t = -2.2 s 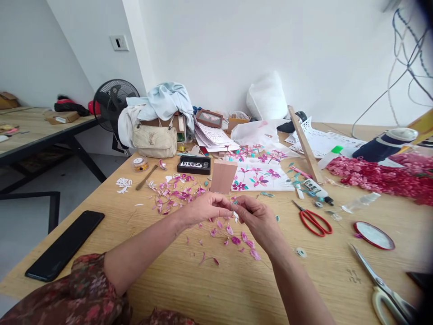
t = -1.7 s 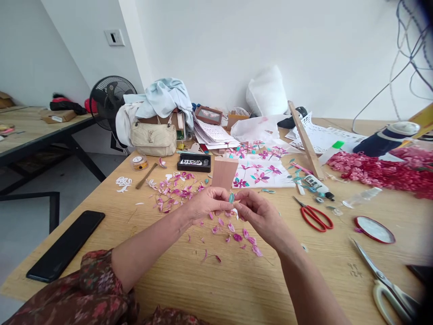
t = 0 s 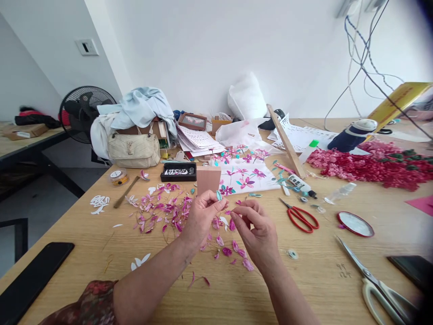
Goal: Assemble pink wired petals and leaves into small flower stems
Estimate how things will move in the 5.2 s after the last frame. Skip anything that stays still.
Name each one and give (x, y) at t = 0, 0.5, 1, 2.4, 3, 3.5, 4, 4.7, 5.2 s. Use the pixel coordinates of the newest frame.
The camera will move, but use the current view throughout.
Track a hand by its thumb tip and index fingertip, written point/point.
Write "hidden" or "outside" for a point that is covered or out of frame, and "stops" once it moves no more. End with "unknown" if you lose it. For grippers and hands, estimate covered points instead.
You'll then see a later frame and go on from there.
wired stem with teal leaf and white paper leaves: (221, 203) (221, 203) (224, 206) (221, 204) (223, 205) (223, 207) (229, 212) (229, 213) (233, 215)
left hand: (227, 201)/(221, 207) (228, 202)/(221, 208) (231, 204)/(223, 211) (226, 199)/(221, 207) (227, 202)/(220, 208) (229, 205)/(223, 210) (232, 215)/(228, 217) (229, 215)/(228, 220) (233, 221)/(233, 225)
right hand: (233, 213)/(230, 214) (228, 215)/(229, 213) (235, 214)/(231, 215) (232, 215)/(235, 207) (232, 218)/(225, 223) (232, 219)/(228, 226) (239, 212)/(237, 216) (231, 216)/(228, 212) (235, 214)/(239, 224)

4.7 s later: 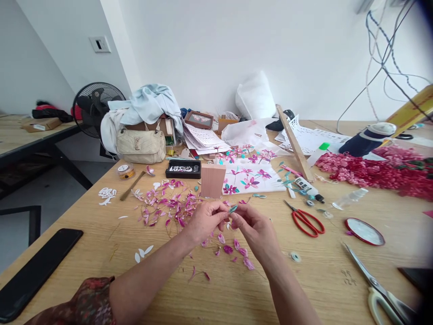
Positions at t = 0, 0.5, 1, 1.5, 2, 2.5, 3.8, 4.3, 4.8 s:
wired stem with teal leaf and white paper leaves: (232, 211) (236, 214) (247, 210) (241, 212) (240, 211) (229, 218) stops
left hand: (232, 213)/(230, 219) (235, 219)/(236, 223) (210, 210)/(213, 211) (238, 218)/(242, 218) (235, 215)/(237, 217) (226, 217)/(230, 223) (222, 218)/(226, 224) (220, 218)/(225, 223) (220, 216)/(224, 220)
right hand: (234, 214)/(231, 211) (238, 212)/(241, 223) (246, 210)/(250, 222) (242, 212)/(244, 221) (241, 211)/(242, 222) (233, 222)/(232, 232) (227, 233)/(228, 248) (224, 235)/(227, 251) (225, 235)/(227, 252)

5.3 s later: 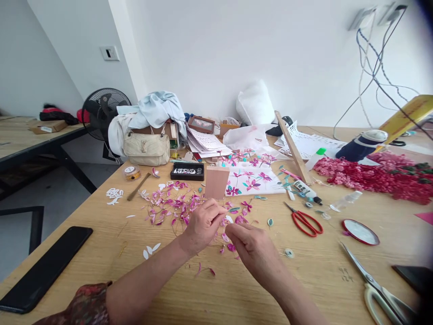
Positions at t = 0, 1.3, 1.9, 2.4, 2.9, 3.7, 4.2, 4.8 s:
wired stem with teal leaf and white paper leaves: (231, 212) (228, 214) (224, 205) (222, 199) (229, 205) (234, 213) (225, 203) (216, 191)
left hand: (225, 213)/(229, 216) (222, 216)/(225, 220) (217, 207)/(222, 207) (216, 203)/(221, 205) (225, 209)/(230, 211) (236, 223)/(229, 216) (232, 206)/(224, 208) (223, 192)/(216, 196)
right hand: (232, 231)/(234, 248) (230, 227)/(231, 241) (223, 226)/(223, 238) (243, 226)/(240, 219) (229, 205)/(231, 212) (232, 213)/(238, 224) (243, 210)/(242, 214) (245, 217)/(240, 211)

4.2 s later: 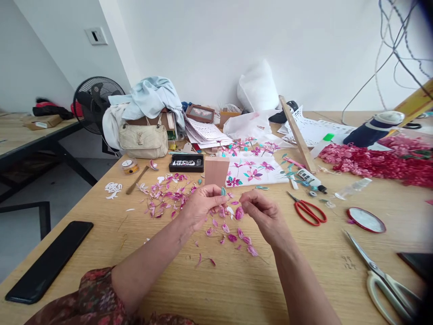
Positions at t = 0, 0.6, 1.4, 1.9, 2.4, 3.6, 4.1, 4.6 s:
wired stem with teal leaf and white paper leaves: (224, 195) (214, 183) (218, 187) (223, 190) (216, 198) (207, 188) (217, 190) (224, 196)
left hand: (231, 198)/(223, 200) (222, 184)/(215, 188) (224, 187)/(217, 193) (230, 192)/(224, 196) (223, 202)/(216, 204) (214, 189)/(208, 195) (224, 191)/(218, 198) (233, 198)/(227, 203)
right hand: (243, 202)/(242, 206) (246, 209)/(240, 204) (243, 199)/(241, 200) (255, 216)/(251, 201) (278, 216)/(280, 225) (251, 241)/(241, 232) (234, 211)/(229, 212) (245, 207)/(239, 208)

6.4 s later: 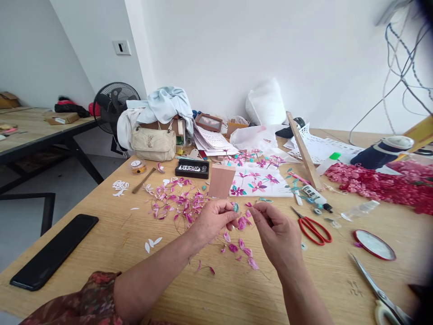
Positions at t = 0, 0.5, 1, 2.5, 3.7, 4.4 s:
wired stem with teal leaf and white paper leaves: (236, 209) (240, 213) (248, 214) (247, 216) (247, 217) (247, 228)
left hand: (241, 214)/(236, 219) (237, 213)/(237, 222) (240, 221)/(238, 226) (246, 219)/(246, 221) (240, 221)/(242, 225) (241, 230)/(245, 235)
right hand: (251, 209)/(250, 217) (241, 217)/(241, 207) (251, 213)/(255, 225) (253, 215)/(253, 216) (249, 222)/(248, 232) (251, 224)/(251, 235)

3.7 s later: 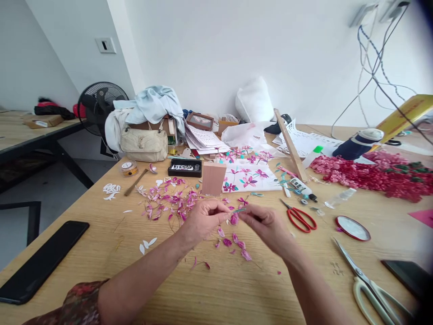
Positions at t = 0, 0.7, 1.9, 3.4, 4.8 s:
wired stem with teal leaf and white paper leaves: (237, 211) (237, 221) (229, 204) (235, 216) (240, 224)
left hand: (231, 215)/(233, 219) (233, 224)/(236, 228) (223, 208)/(226, 211) (239, 209)/(233, 208) (241, 234)/(242, 230)
right hand: (239, 215)/(239, 225) (241, 217)/(241, 228) (248, 226)/(242, 221) (239, 218)/(241, 227) (242, 219)/(241, 225)

